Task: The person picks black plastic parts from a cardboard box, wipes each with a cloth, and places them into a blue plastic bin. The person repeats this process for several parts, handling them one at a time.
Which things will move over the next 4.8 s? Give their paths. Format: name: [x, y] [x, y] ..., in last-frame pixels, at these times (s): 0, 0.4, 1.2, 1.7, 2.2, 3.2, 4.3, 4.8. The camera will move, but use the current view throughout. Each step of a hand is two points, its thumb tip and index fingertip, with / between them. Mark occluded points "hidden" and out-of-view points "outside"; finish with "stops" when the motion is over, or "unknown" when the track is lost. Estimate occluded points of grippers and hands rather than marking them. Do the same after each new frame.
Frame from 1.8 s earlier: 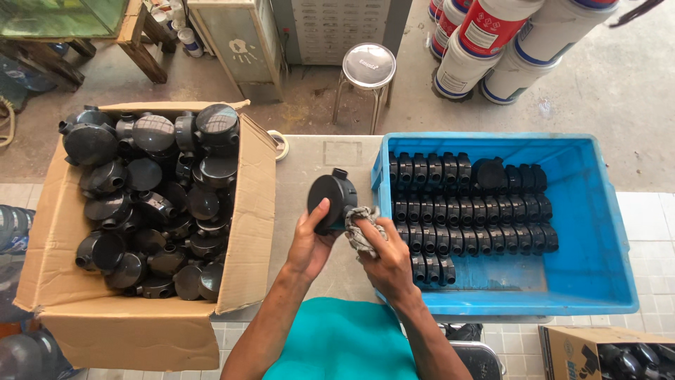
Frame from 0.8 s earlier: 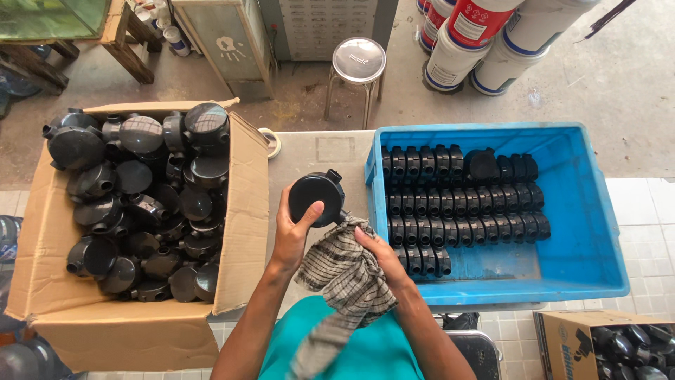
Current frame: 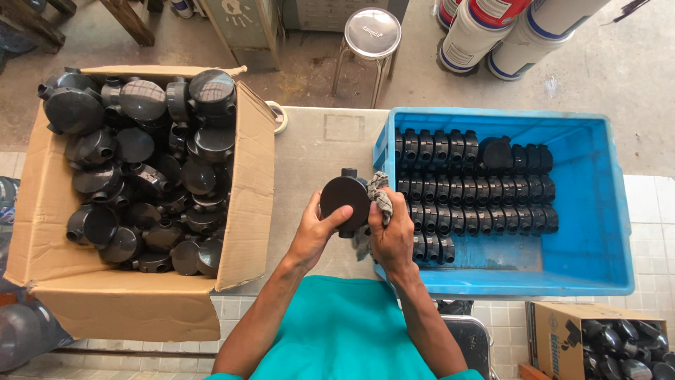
round black plastic junction box: [345, 202] [339, 203] [337, 199] [340, 201] [359, 202] [359, 214] [369, 233] [364, 242]
grey checked cloth: [376, 209] [378, 226] [378, 227] [365, 199] [380, 211] [372, 256] [353, 275] [347, 273]
left hand: [350, 212]/[342, 199] [338, 212]/[328, 194] [330, 201]/[315, 193] [315, 195]/[329, 179] [344, 214]/[347, 181] [377, 256]/[372, 191] [374, 258]/[386, 212] [343, 215]/[371, 205]
right hand: [376, 208]/[379, 194] [367, 225]/[373, 211] [378, 232]/[379, 218] [348, 231]/[344, 219] [361, 236]/[384, 200] [361, 237]/[365, 225] [406, 231]/[369, 216] [409, 217]/[362, 217]

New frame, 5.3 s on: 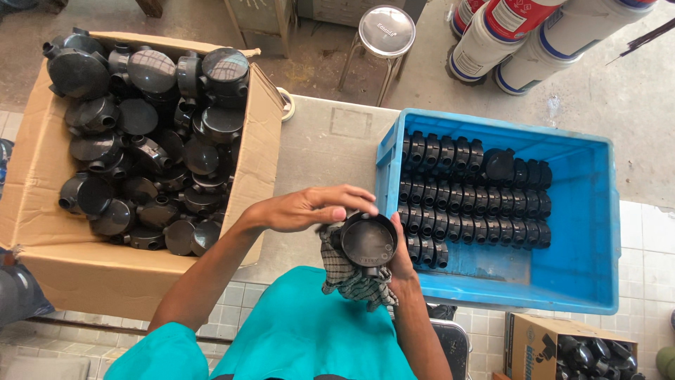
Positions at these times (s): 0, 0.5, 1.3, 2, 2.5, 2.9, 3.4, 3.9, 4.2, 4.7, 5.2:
round black plastic junction box: [368, 239] [356, 234] [355, 255] [353, 251] [351, 251] [350, 255] [342, 253] [350, 259] [350, 247] [333, 227] [352, 206]
grey checked cloth: [353, 274] [339, 265] [375, 164] [360, 178] [366, 184] [370, 188] [367, 187] [373, 177] [375, 177] [464, 219] [360, 264]
left hand: [348, 220]/[377, 212] [312, 158]/[356, 153] [346, 168]/[380, 167] [344, 172]/[378, 181] [347, 167]/[372, 184] [348, 175]/[371, 188] [346, 174]/[363, 189] [353, 184]/[379, 196] [343, 165]/[373, 183] [346, 163]/[378, 170] [300, 168]/[364, 140]
right hand: [397, 219]/[358, 220] [396, 223]/[352, 222] [359, 210]/[356, 194] [349, 222]/[351, 216] [352, 225]/[355, 212] [346, 224]/[354, 215] [349, 217]/[360, 212] [363, 204]/[368, 197] [363, 218]/[371, 212] [523, 216]/[514, 208] [368, 216]/[361, 223]

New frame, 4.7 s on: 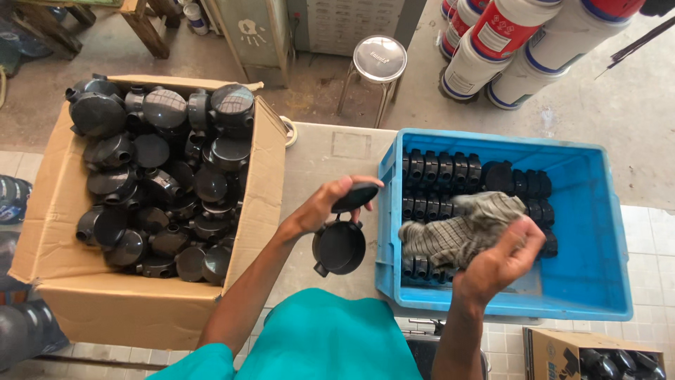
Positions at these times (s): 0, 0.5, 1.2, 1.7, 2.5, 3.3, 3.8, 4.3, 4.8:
round black plastic junction box: [340, 244] [356, 223] [343, 223] [359, 208] [373, 209] [363, 215] [340, 227] [327, 223] [339, 239]
grey checked cloth: [464, 229] [368, 280] [400, 259] [371, 234] [367, 262] [396, 238] [423, 241] [393, 269] [402, 212]
left hand: [348, 183]/[379, 188] [307, 189]/[365, 161] [290, 185]/[341, 171] [330, 197]/[366, 183] [354, 207]/[372, 188] [339, 194]/[364, 187] [288, 182]/[348, 190] [275, 185]/[335, 190] [293, 200]/[345, 207]
right hand: [519, 223]/[510, 216] [373, 233]/[366, 239] [427, 228]/[401, 226] [343, 247]/[345, 234] [359, 245]/[358, 252] [367, 240]/[366, 227] [422, 239]/[419, 232] [409, 254]/[401, 246] [375, 232]/[368, 217]

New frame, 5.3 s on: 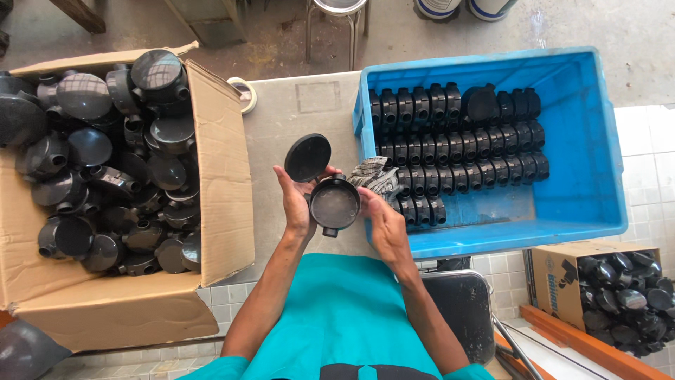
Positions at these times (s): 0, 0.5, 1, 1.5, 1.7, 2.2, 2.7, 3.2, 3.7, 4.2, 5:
round black plastic junction box: [333, 202] [351, 207] [353, 205] [358, 201] [359, 199] [396, 196] [453, 203] [479, 204] [461, 211] [455, 207] [454, 206]
left hand: [273, 174]/[330, 168] [302, 193]/[346, 171] [312, 189]/[351, 176] [351, 214]/[338, 164] [371, 223]/[356, 186] [402, 231]/[388, 183] [441, 231]/[450, 197] [443, 222]/[432, 205] [445, 226]/[437, 203] [450, 219]/[449, 213] [445, 230]/[442, 212]
right hand: [372, 204]/[358, 192] [378, 203]/[371, 196] [378, 197]/[371, 192] [373, 209]/[381, 182] [374, 213]/[387, 182] [415, 202]/[418, 181] [451, 211]/[462, 189] [477, 208]/[478, 195] [452, 215]/[453, 202] [451, 213]/[454, 203] [448, 210]/[459, 207]

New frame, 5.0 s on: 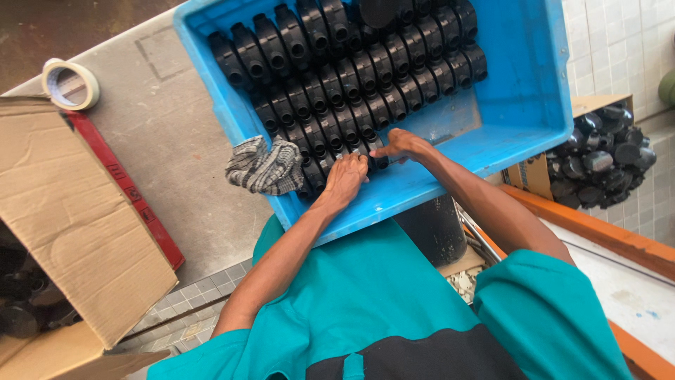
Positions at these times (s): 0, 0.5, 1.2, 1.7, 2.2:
round black plastic junction box: [377, 153] [356, 171] stops
round black plastic junction box: outside outside outside outside [38, 276]
left hand: [372, 184]/[363, 165] [278, 248]/[275, 244] outside outside [5, 321]/[1, 283]
right hand: [370, 160]/[386, 146] [349, 183]/[349, 172] [15, 289]/outside outside [71, 270]/[61, 246]

